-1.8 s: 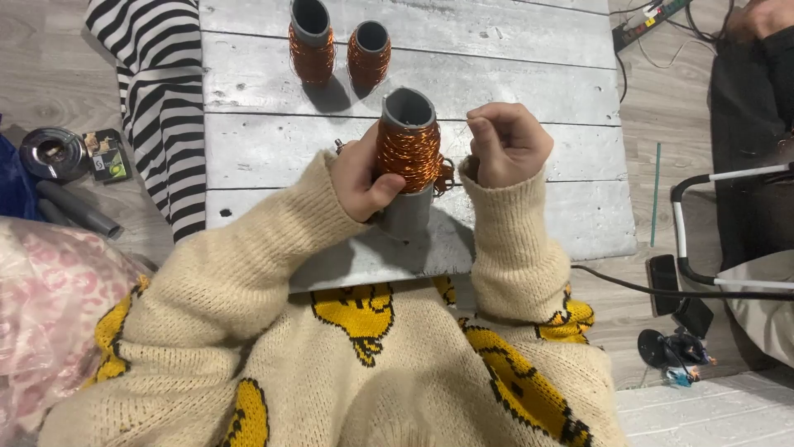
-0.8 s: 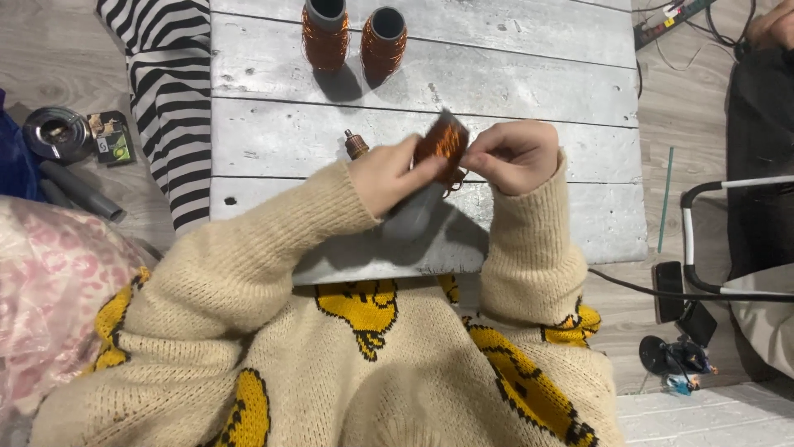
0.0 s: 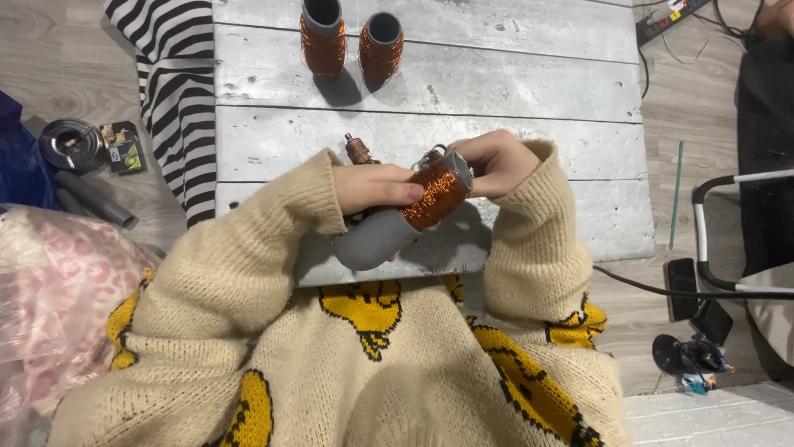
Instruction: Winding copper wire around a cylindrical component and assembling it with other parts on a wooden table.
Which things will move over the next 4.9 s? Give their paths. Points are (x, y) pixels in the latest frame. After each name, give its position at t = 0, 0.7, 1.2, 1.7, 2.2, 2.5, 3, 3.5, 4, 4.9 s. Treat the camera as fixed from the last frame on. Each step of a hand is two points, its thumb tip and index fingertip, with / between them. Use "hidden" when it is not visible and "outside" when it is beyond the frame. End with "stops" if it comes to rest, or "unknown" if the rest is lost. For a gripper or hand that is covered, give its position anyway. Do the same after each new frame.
gray tube wound with copper wire: (407, 212) (419, 165) (400, 244) (398, 226) (406, 201) (403, 150) (378, 123) (411, 145) (420, 156) (382, 131)
tangled copper wire bundle: (433, 158) (452, 170) (450, 173) (450, 162) (451, 163) (450, 174) (464, 174) (434, 187) stops
left hand: (445, 202)/(441, 199) (440, 157)/(444, 162) (436, 231)/(450, 240) (427, 213)/(432, 212) (447, 192)/(421, 201) (426, 122)/(411, 96) (371, 100)/(403, 76) (442, 167)/(423, 110) (450, 185)/(430, 121) (389, 133)/(382, 74)
right hand: (432, 191)/(436, 190) (462, 147)/(456, 145) (431, 145)/(439, 148) (435, 118)/(455, 124) (490, 120)/(501, 134) (471, 105)/(478, 118) (454, 111)/(469, 121) (470, 132)/(496, 66) (472, 146)/(447, 140) (487, 130)/(486, 106)

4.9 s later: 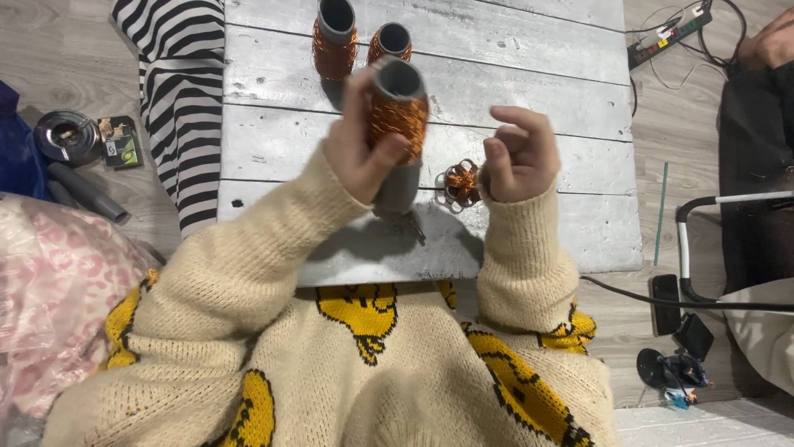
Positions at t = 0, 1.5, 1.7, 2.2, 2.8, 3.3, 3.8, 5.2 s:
gray tube wound with copper wire: (397, 134) (426, 153) (404, 134) (414, 208) (405, 173) (399, 133) (406, 215) (403, 207)
tangled copper wire bundle: (460, 185) (460, 185) (460, 185) (460, 185) (460, 185) (460, 185) (441, 173) hidden
left hand: (406, 136)/(399, 80) (439, 153)/(436, 109) (396, 104)/(420, 101) (432, 222)/(441, 207) (434, 184)/(415, 165) (418, 110)/(390, 90) (444, 197)/(422, 220) (452, 181)/(438, 212)
right hand: (495, 139)/(494, 116) (460, 168)/(455, 151) (452, 166)/(450, 161) (452, 169)/(443, 167) (446, 149)/(449, 156) (428, 160)/(424, 154) (446, 140)/(437, 141) (442, 145)/(448, 157)

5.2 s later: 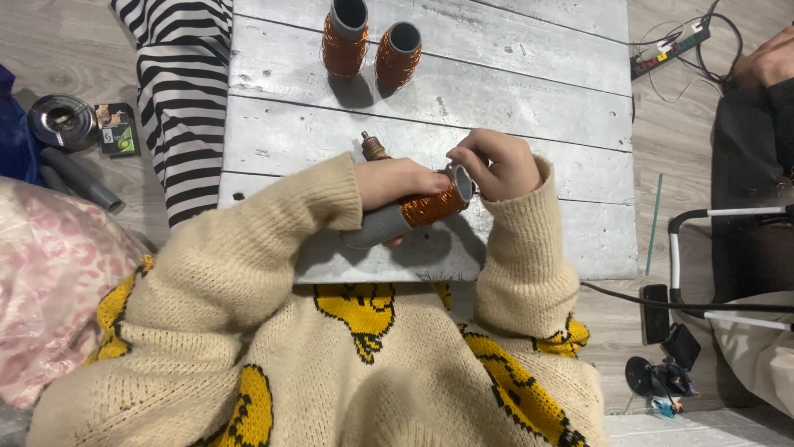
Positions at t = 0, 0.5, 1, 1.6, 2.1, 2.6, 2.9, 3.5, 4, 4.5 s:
gray tube wound with copper wire: (409, 209) (404, 195) (406, 140) (407, 138) (397, 131) (405, 196) (406, 154) (397, 208) (402, 166) (402, 148)
tangled copper wire bundle: hidden (456, 189) (439, 192) (429, 188) (441, 196) (445, 191) (429, 195) stops
left hand: (462, 184)/(443, 214) (442, 160)/(437, 178) (414, 107)/(425, 124) (412, 96)/(419, 131) (396, 94)/(413, 125) (453, 174)/(432, 196) (432, 122)/(429, 140) (430, 180)/(425, 223) (439, 143)/(417, 159) (417, 118)/(420, 156)
right hand: (449, 148)/(454, 160) (459, 148)/(458, 157) (458, 181)/(468, 147) (432, 210)/(427, 211) (429, 177)/(423, 175) (460, 152)/(459, 169) (436, 172)/(417, 175) (441, 161)/(439, 164) (434, 180)/(433, 169) (434, 173)/(441, 154)

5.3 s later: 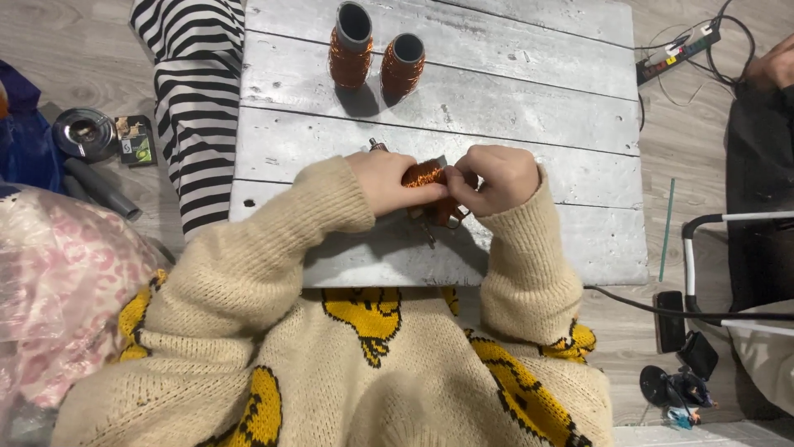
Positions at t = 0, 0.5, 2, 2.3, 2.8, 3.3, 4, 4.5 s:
gray tube wound with copper wire: (412, 184) (410, 145) (418, 206) (412, 159) (403, 150) (421, 201) (415, 190) (418, 179)
tangled copper wire bundle: (447, 212) (434, 214) (452, 172) (452, 175) (447, 186) (453, 181) (461, 173) (455, 194)
left hand: (451, 191)/(409, 191) (443, 138)/(419, 130) (460, 218)/(440, 200) (452, 144)/(433, 137) (410, 122)/(434, 121) (445, 212)/(430, 187) (445, 217)/(422, 185) (445, 204)/(430, 160)
right hand: (450, 167)/(463, 180) (433, 187)/(436, 195) (455, 151)/(450, 163) (459, 153)/(456, 161) (438, 169)/(428, 165) (450, 155)/(453, 153) (465, 155)/(470, 168) (450, 177)/(447, 181)

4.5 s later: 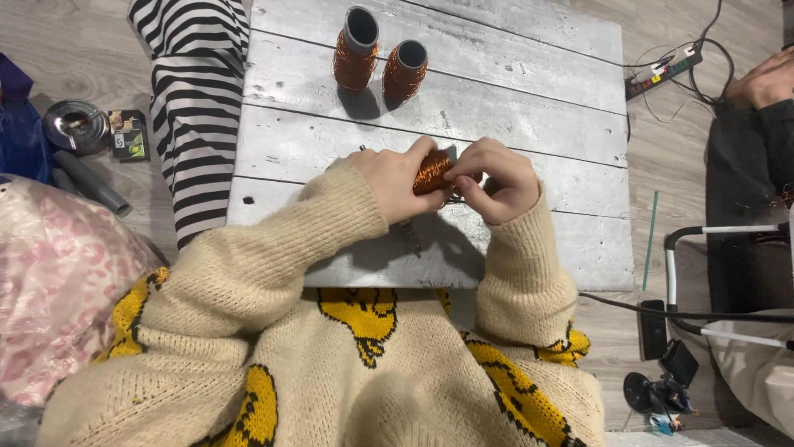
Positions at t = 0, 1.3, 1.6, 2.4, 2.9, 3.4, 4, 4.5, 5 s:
gray tube wound with copper wire: (419, 178) (399, 128) (409, 153) (419, 178) (417, 150) (401, 132) (414, 212) (410, 214) (410, 169)
tangled copper wire bundle: (457, 192) (438, 188) (440, 191) (451, 197) (438, 185) (431, 209) (435, 189) (438, 174) (439, 185)
left hand: (446, 202)/(431, 159) (409, 122)/(415, 83) (417, 132)/(443, 101) (447, 190)/(436, 166) (446, 145)/(422, 120) (421, 115)/(423, 116) (435, 210)/(434, 193) (436, 242)/(419, 204) (449, 171)/(427, 151)
right hand: (452, 175)/(449, 180) (451, 168)/(452, 163) (451, 157)/(448, 154) (460, 163)/(463, 165) (464, 159)/(470, 150) (431, 183)/(424, 177) (440, 167)/(442, 166) (450, 148)/(461, 144) (444, 172)/(445, 171)

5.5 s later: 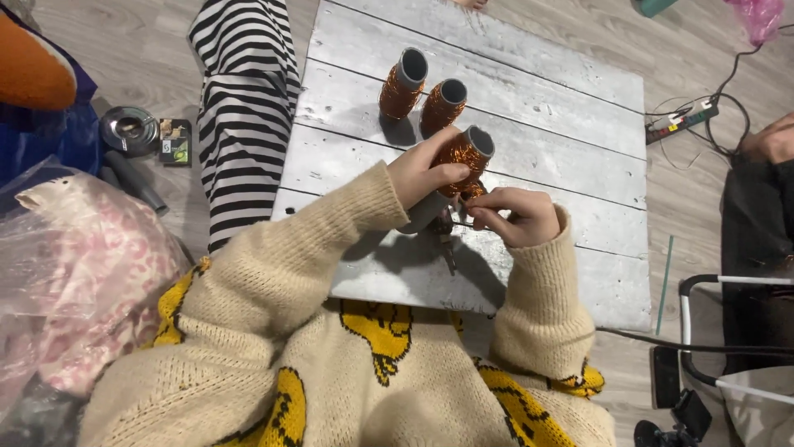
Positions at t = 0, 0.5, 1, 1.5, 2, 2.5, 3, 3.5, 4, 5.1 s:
gray tube wound with copper wire: (447, 171) (438, 238) (442, 181) (445, 225) (436, 182) (457, 186) (455, 189) (463, 175) (432, 212) (424, 222)
tangled copper wire bundle: (470, 199) (470, 184) (481, 202) (487, 198) (494, 195) (499, 199) stops
motor armature with metal shaft: (442, 223) (442, 223) (442, 223) (461, 218) (471, 220) stops
left hand: (474, 183)/(475, 160) (472, 239)/(466, 229) (475, 173)/(459, 156) (475, 231)/(474, 221) (475, 154)/(458, 167) (483, 203)/(474, 180) (485, 209)/(474, 173) (487, 177)/(481, 141) (449, 188)/(448, 179) (436, 182)/(449, 195)
right hand: (473, 209)/(469, 208) (477, 177)/(478, 175) (482, 198)/(479, 194) (480, 183)/(479, 190) (493, 190)/(493, 210) (503, 165)/(501, 162) (486, 191)/(484, 189) (474, 203)/(477, 201) (552, 183)/(530, 171) (515, 153)/(496, 168)

